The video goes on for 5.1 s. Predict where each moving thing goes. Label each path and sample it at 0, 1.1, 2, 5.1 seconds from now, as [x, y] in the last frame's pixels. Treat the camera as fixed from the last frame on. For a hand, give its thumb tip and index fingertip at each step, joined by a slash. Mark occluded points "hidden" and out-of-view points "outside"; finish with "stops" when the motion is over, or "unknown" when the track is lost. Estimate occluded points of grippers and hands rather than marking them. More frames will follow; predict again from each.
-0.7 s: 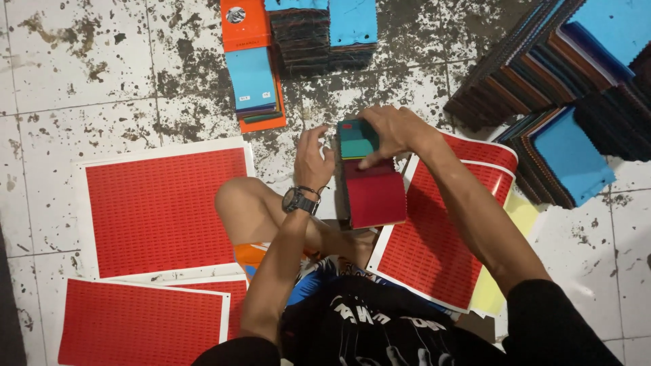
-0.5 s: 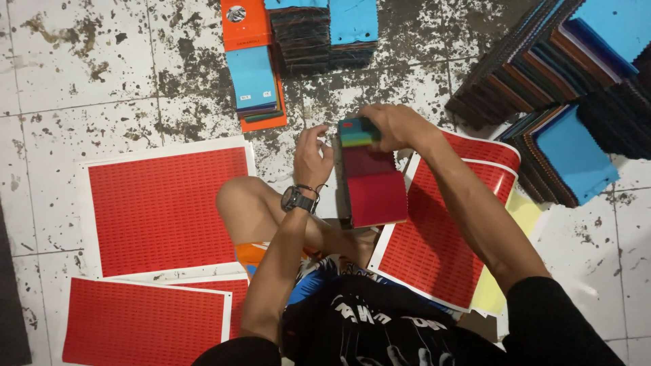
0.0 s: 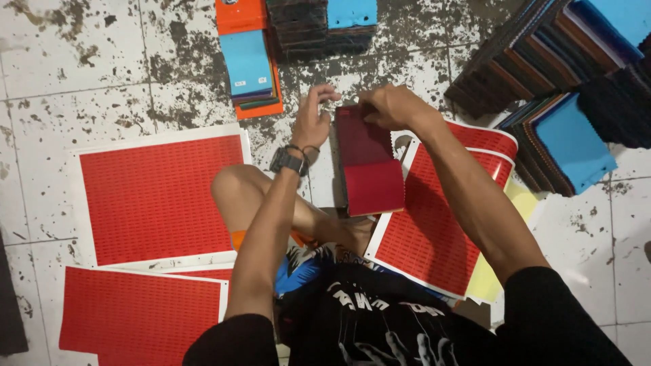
fabric swatch stack with green and maroon pieces: [368, 161] [368, 155] [359, 151] [359, 151]
left hand: [324, 117]/[332, 90] [363, 164]/[339, 148] [434, 214]/[442, 201] [436, 243]/[430, 243]
right hand: [366, 123]/[364, 112] [400, 163]/[412, 144] [509, 149]/[519, 138] unknown

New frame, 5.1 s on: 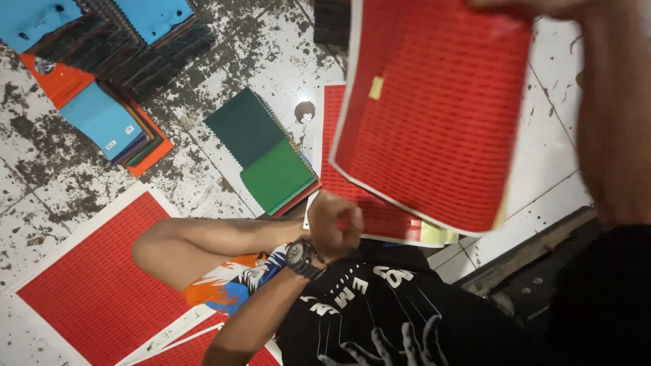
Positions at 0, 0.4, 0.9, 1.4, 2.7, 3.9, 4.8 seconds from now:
red sticker sheet with exposed yellow backing: hidden [389, 124] [379, 140] [372, 132] stops
left hand: [360, 208]/[357, 210] [419, 195]/[424, 158] [397, 200]/[392, 160] [383, 192]/[379, 155] [401, 195]/[424, 189] [410, 197]/[425, 177] [423, 190]/[418, 160]

